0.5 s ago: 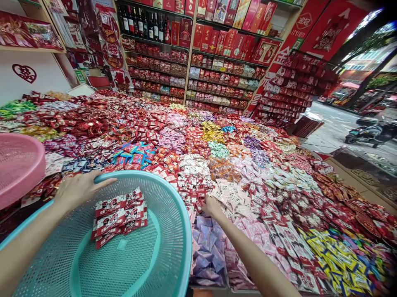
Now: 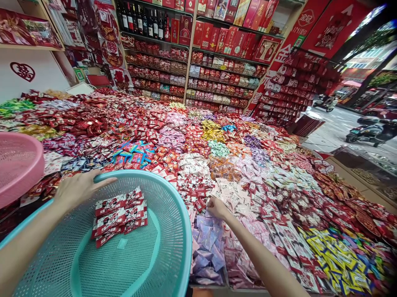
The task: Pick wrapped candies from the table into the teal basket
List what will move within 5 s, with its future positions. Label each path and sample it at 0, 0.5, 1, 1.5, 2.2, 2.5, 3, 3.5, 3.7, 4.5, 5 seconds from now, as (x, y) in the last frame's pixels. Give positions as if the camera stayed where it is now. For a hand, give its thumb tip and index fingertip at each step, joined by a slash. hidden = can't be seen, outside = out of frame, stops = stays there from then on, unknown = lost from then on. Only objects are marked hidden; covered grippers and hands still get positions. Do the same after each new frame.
teal plastic basket: (109, 240) (109, 240) (109, 240) (110, 240) (117, 239) (121, 239) (124, 239) (123, 239) (124, 238) (115, 238) (115, 239)
red and white wrapped candy: hidden hidden hidden (206, 200) (185, 183) (162, 185) (144, 200) (144, 199) (146, 196) hidden hidden
left hand: (115, 179)/(100, 177) (115, 178)/(101, 178) (115, 178)/(100, 178) (116, 178)/(99, 180) (132, 175)/(118, 175) (138, 175)/(125, 174) (142, 174)/(130, 173) (142, 174)/(129, 174) (142, 174)/(130, 173) (128, 176)/(115, 176) (126, 174)/(112, 177)
right hand: (211, 209)/(209, 209) (211, 213)/(208, 213) (206, 206)/(201, 202) (206, 199)/(204, 203) (192, 178)/(193, 182) (161, 182)/(169, 188) (142, 210)/(141, 192) (150, 208)/(147, 198) (147, 208)/(148, 205) (185, 175)/(184, 172) (210, 205)/(205, 203)

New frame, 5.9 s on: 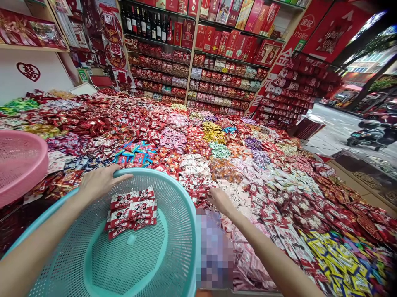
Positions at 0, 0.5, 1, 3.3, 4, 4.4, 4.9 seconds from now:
teal plastic basket: (118, 238) (127, 237) (127, 238) (116, 236) (122, 234) (124, 233) (128, 237)
red and white wrapped candy: (208, 191) (165, 179) (151, 190) hidden hidden hidden hidden
red and white wrapped candy: hidden hidden hidden (212, 189) (213, 198) (215, 202) (208, 195)
left hand: (131, 175)/(118, 176) (147, 174)/(134, 173) (147, 174)/(134, 173) (124, 176)/(110, 176) (134, 174)/(121, 172) (137, 174)/(125, 170) (146, 174)/(133, 175)
right hand: (209, 197)/(210, 196) (168, 187)/(168, 185) (154, 190)/(150, 189) (211, 187)/(214, 194) (208, 200)/(215, 196) (206, 204)/(213, 200) (204, 193)/(205, 199)

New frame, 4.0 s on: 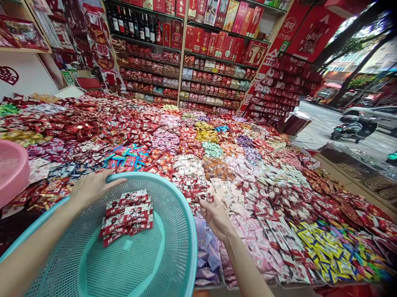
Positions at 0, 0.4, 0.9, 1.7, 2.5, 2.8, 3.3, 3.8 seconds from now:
teal plastic basket: (114, 242) (116, 241) (120, 244) (126, 244) stops
red and white wrapped candy: (206, 198) (208, 202) (200, 196) (155, 191) (131, 209) (131, 207) hidden hidden
left hand: (125, 179)/(111, 177) (128, 179)/(115, 175) (137, 178)/(125, 179) (145, 178)/(132, 177) (147, 176)/(135, 178) stops
right hand: (200, 200)/(208, 196) (199, 204)/(206, 200) (196, 193)/(198, 199) (150, 199)/(150, 187) (126, 221)/(127, 208) (129, 220)/(135, 211) (148, 202)/(146, 194) (150, 195)/(149, 187)

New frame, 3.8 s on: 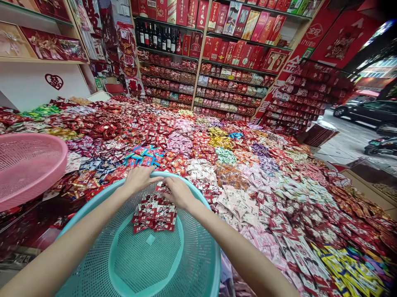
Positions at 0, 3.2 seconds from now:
teal plastic basket: (143, 240) (121, 236)
left hand: (163, 176)/(152, 175) (132, 178)/(120, 179)
right hand: (164, 194)/(164, 186) (197, 195)/(196, 182)

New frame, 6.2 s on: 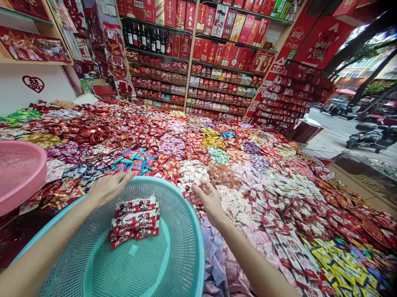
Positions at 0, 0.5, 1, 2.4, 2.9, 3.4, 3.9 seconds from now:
teal plastic basket: (121, 244) (124, 246) (125, 246) (126, 248) (126, 249) (114, 251) (103, 252)
red and white wrapped candy: (194, 189) (167, 198) (152, 200) (143, 222) (144, 220) hidden hidden
left hand: (134, 174)/(128, 178) (140, 174)/(133, 182) (140, 174)/(134, 180) stops
right hand: (194, 184)/(198, 182) (172, 196)/(178, 188) (159, 206)/(154, 202) (142, 235)/(146, 222) (148, 222)/(149, 222) (183, 187)/(182, 184) (191, 205)/(188, 198)

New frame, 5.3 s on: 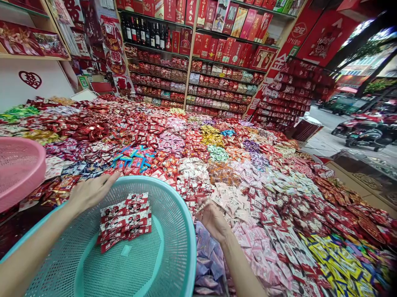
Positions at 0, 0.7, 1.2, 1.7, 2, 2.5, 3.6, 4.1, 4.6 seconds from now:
teal plastic basket: (112, 245) (119, 245) (127, 246) (130, 245) (130, 245) (130, 245) (116, 247) (109, 247) (113, 246)
red and white wrapped candy: (202, 208) (208, 213) (160, 211) (134, 207) (135, 205) (134, 202) hidden hidden hidden
left hand: (119, 175)/(113, 177) (132, 173)/(124, 177) (143, 172)/(137, 178) (147, 171)/(141, 176) stops
right hand: (203, 206)/(205, 201) (205, 210)/(206, 209) (165, 213)/(163, 211) (135, 208)/(137, 210) (138, 209)/(141, 210) (138, 204)/(139, 203) (193, 178)/(192, 176) (194, 206)/(197, 209) (196, 202)/(200, 204)

